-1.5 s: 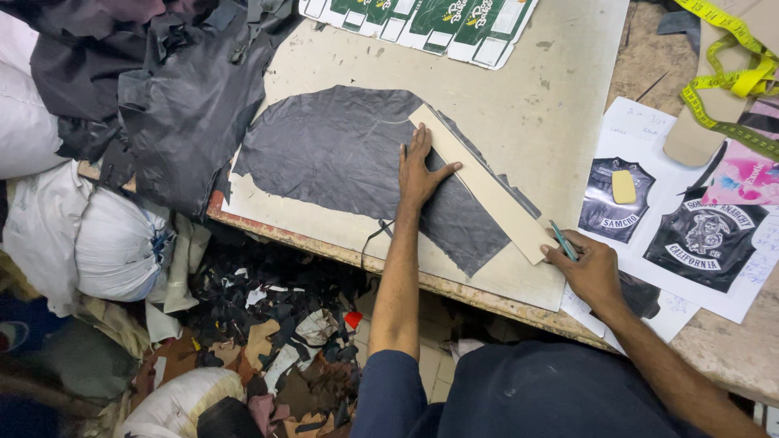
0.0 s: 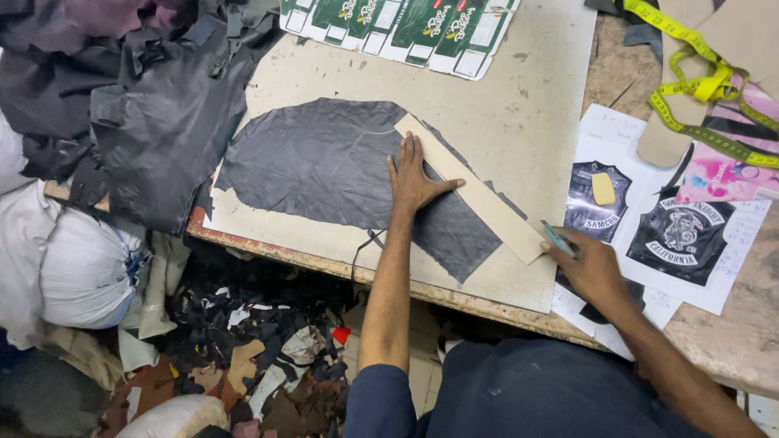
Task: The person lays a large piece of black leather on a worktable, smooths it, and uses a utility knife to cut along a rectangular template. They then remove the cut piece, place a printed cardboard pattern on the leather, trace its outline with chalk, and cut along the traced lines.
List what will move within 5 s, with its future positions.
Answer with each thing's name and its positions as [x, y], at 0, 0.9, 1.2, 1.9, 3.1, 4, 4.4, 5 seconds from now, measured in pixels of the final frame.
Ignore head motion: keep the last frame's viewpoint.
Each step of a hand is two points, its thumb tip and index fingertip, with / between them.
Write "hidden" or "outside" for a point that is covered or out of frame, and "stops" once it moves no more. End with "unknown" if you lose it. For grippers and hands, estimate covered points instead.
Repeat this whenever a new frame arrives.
long beige cardboard strip template: [472, 189] [486, 187] [484, 188] [482, 184] [408, 234] [402, 226] stops
teal pen-like utility knife: [557, 240] [420, 113] [430, 120] [543, 210] [486, 277] [473, 279] [472, 284] [476, 312]
left hand: [465, 186]/[412, 135] [481, 188]/[426, 138] [479, 189]/[426, 139] [475, 185]/[421, 132] [353, 192]/[331, 179] [387, 204]/[350, 170] [393, 216]/[351, 171] [395, 218]/[352, 174]
right hand: [547, 244]/[552, 226] [421, 122]/[419, 112] [432, 131]/[430, 120] [548, 220]/[545, 209] [469, 281]/[470, 271] [455, 278]/[459, 262] [452, 284]/[459, 268] [466, 317]/[465, 289]

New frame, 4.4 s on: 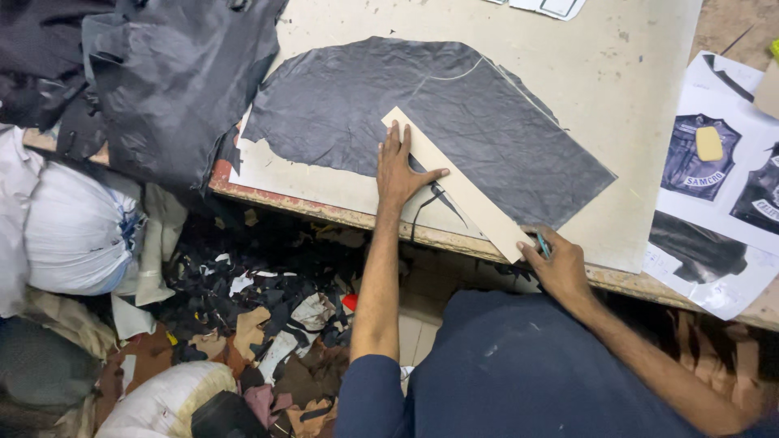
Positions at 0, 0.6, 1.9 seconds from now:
teal pen-like utility knife: [542, 245] [547, 274] [535, 267]
right hand: [520, 245]/[526, 228] [536, 279]/[534, 250] [540, 281]/[530, 245]

